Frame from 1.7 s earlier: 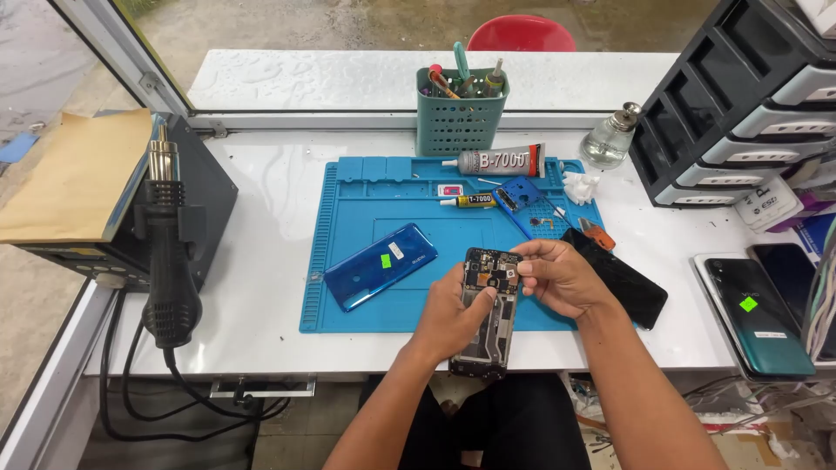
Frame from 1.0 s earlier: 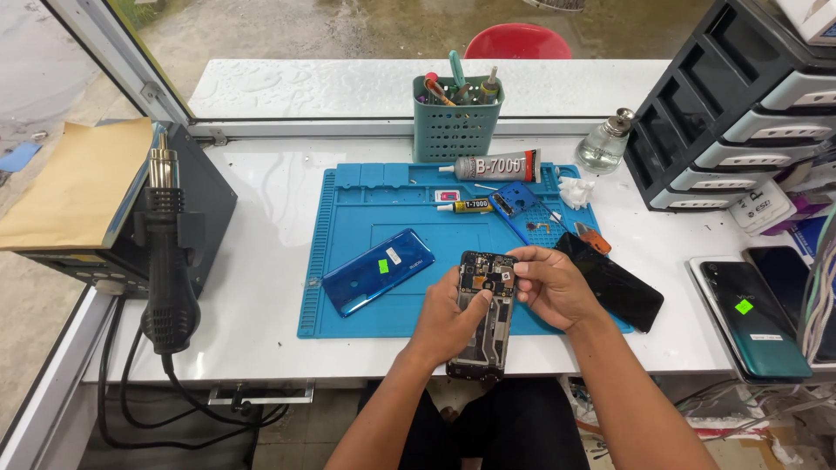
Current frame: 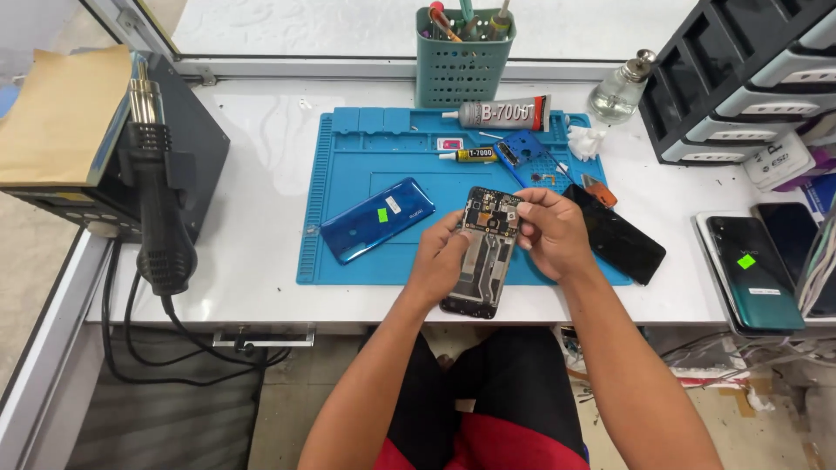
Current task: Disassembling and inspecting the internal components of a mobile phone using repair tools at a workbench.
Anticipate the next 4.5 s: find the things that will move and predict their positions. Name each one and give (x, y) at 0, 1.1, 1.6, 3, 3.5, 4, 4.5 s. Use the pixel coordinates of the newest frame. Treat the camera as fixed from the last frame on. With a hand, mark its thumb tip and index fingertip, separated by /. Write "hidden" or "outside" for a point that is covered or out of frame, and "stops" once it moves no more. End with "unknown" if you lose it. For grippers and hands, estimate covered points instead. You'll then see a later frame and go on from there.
opened phone chassis: (481, 253) (485, 252) (473, 229) (464, 224) (457, 224) (454, 223) (453, 218)
black phone screen panel: (618, 238) (618, 238) (618, 238) (600, 225) (595, 223) (620, 205) (589, 227)
left hand: (470, 232)/(490, 200) (472, 239)/(489, 198) (451, 218)/(459, 186) (444, 190)/(497, 183) (424, 188)/(493, 182) (419, 191)/(491, 182) (430, 189)/(471, 179)
right hand: (518, 206)/(514, 198) (492, 224)/(497, 187) (504, 239)/(509, 200) (588, 249)/(612, 210) (584, 241)/(603, 212) (617, 221)/(624, 199) (577, 244)/(598, 211)

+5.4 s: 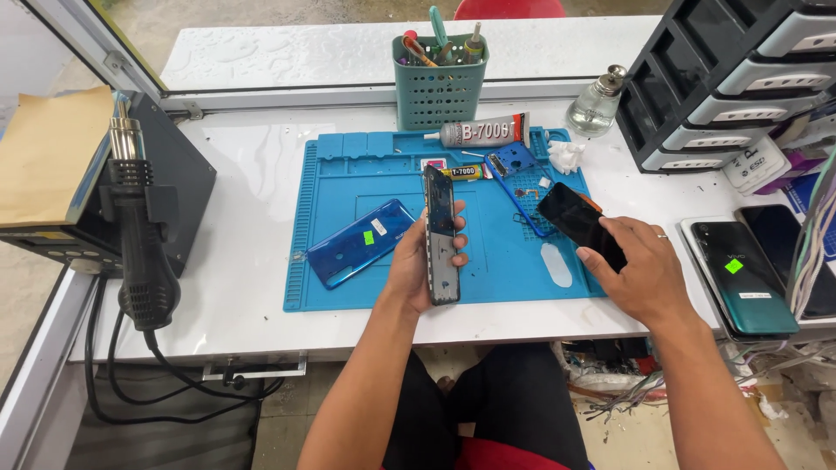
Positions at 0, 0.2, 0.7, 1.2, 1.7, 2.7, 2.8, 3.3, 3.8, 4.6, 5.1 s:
opened phone chassis: (440, 235) (457, 234) (458, 235) (439, 234) (443, 239) (444, 239) (444, 239) (442, 241) (441, 237) stops
black phone screen panel: (583, 226) (568, 239) (585, 248) stops
lilac charging cable: hidden hidden hidden hidden hidden (792, 337) (789, 358) (699, 437) (683, 424) (661, 363) (651, 355)
left hand: (428, 210)/(463, 203) (456, 225)/(457, 203) (445, 247)/(447, 204) (440, 238)/(458, 217) (449, 236)/(459, 223) (451, 237)/(459, 221) (451, 237)/(458, 220) (449, 240)/(456, 223) (448, 238)/(457, 220) (449, 253)/(464, 217) (432, 233)/(460, 215)
right hand: (585, 255)/(602, 221) (568, 261)/(586, 230) (489, 285)/(495, 257) (580, 344)/(573, 337) (708, 360)/(734, 355) (773, 353)/(774, 351) (756, 371)/(758, 377) (623, 432)/(619, 435) outside/(694, 466) (497, 312)/(491, 303) (477, 298)/(483, 288)

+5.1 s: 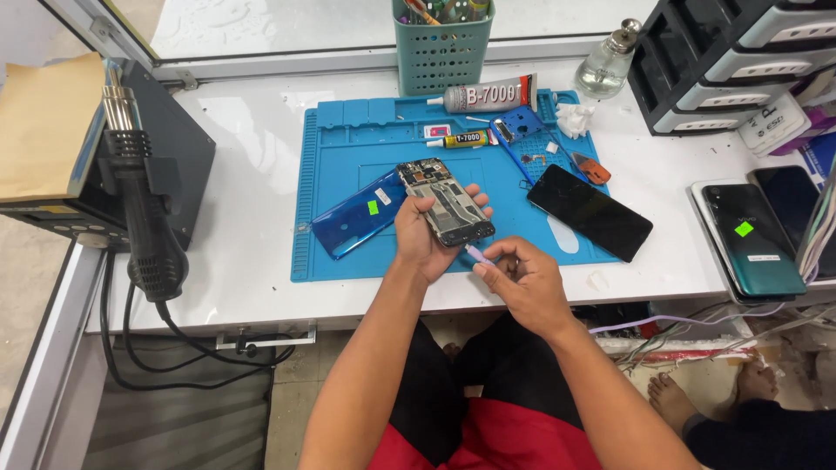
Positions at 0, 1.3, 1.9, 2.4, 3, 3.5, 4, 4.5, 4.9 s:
left hand: (432, 201)/(462, 182) (433, 199)/(455, 181) (432, 203)/(456, 177) (436, 203)/(460, 180) (435, 204)/(465, 186) (447, 214)/(474, 181) (412, 183)/(452, 174) (412, 175)/(449, 163) (410, 175)/(441, 161)
right hand: (479, 266)/(484, 255) (487, 258)/(485, 251) (489, 258)/(478, 251) (490, 255)/(479, 251) (484, 255)/(475, 251) (477, 272)/(506, 234) (481, 263)/(484, 253) (498, 256)/(492, 254) (496, 259)/(491, 251)

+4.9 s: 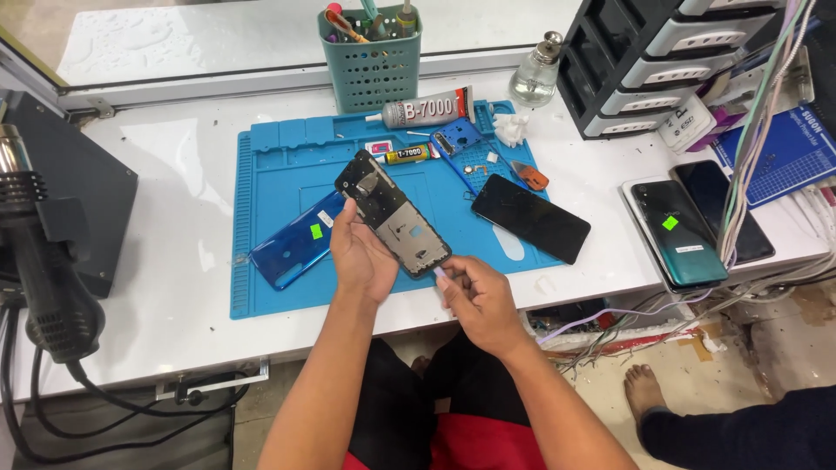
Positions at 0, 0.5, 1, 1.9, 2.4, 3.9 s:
opened phone chassis: (393, 214) (378, 231) (374, 230) (379, 233) stops
left hand: (347, 199)/(380, 182) (334, 201)/(370, 185) (309, 207)/(370, 173) (316, 207)/(378, 176) (318, 206)/(382, 175) (323, 208)/(384, 176)
right hand: (441, 277)/(437, 269) (430, 290)/(431, 270) (426, 294)/(428, 278) (419, 296)/(432, 287) stops

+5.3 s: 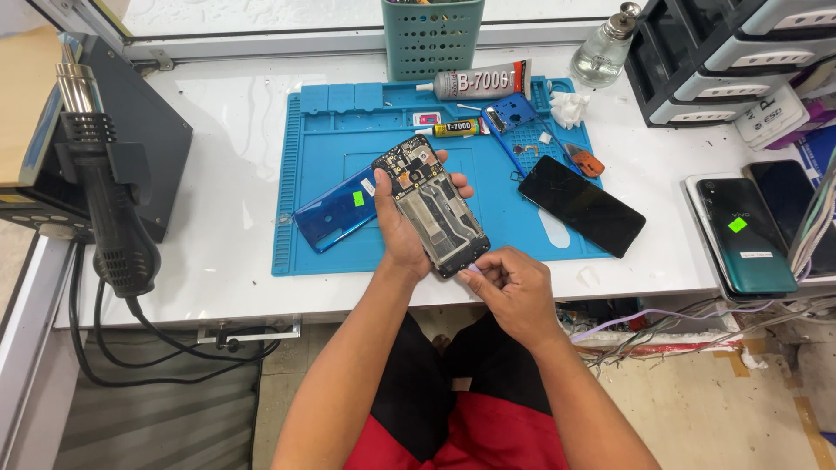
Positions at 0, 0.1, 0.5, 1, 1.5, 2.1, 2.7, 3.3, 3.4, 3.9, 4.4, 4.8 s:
opened phone chassis: (430, 205) (431, 205) (434, 195) (439, 191) (442, 194) (431, 195) (427, 200) (424, 202) (422, 200) (417, 189) stops
lilac charging cable: (640, 313) (639, 313) (637, 312) (623, 312) (628, 321) (631, 331) (638, 330) (641, 331) (642, 330) (640, 314) (643, 355) (580, 369)
left hand: (374, 173)/(443, 153) (375, 173)/(446, 155) (411, 176)/(461, 165) (413, 176)/(452, 164) (429, 178)/(449, 165) (360, 177)/(460, 159) (361, 178)/(453, 166) (361, 179)/(451, 167) (357, 178)/(444, 164) (351, 177)/(433, 150) (365, 177)/(430, 149) (366, 175)/(437, 151)
right hand: (460, 268)/(477, 269) (460, 269)/(477, 268) (470, 259)/(481, 256) (480, 254)/(478, 239) (485, 253)/(483, 232) (479, 261)/(475, 227) (475, 264)/(475, 226) (476, 267)/(479, 224) (474, 270)/(476, 227) (467, 291)/(464, 251) (535, 389)/(532, 364) (577, 320)/(574, 305)

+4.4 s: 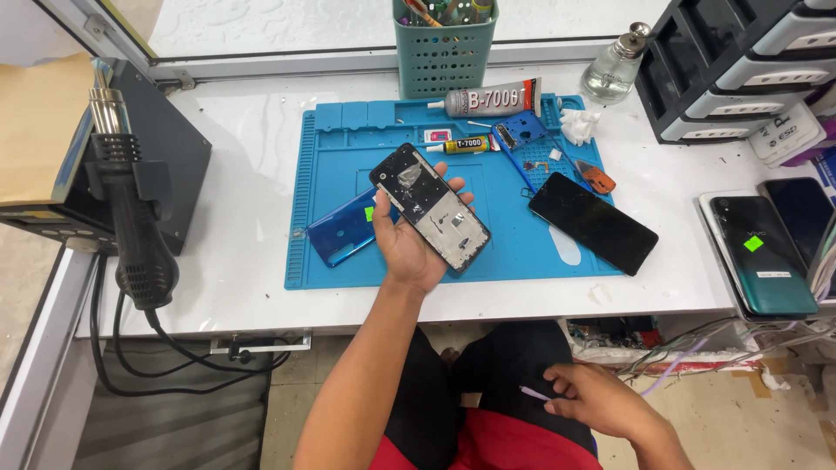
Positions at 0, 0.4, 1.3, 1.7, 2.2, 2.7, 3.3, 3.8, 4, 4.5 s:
black phone screen panel: (593, 223) (593, 223) (593, 223) (593, 223) (593, 223) (593, 223) (574, 211) (571, 212) (569, 209) (566, 205)
lilac charging cable: (660, 379) (591, 384) stops
left hand: (379, 195)/(443, 167) (380, 193)/(450, 170) (386, 196)/(453, 166) (387, 196)/(453, 169) (391, 196)/(455, 171) (394, 195)/(457, 171) (394, 194)/(458, 171) (398, 192)/(454, 177) stops
right hand: (547, 408)/(544, 382) (590, 339)/(587, 324) (536, 290)/(537, 275) (526, 264)/(528, 249) (516, 264)/(521, 253) (519, 265)/(521, 256) (569, 243)/(584, 213) (572, 234)/(588, 206) (573, 232)/(587, 206) (565, 230)/(585, 200)

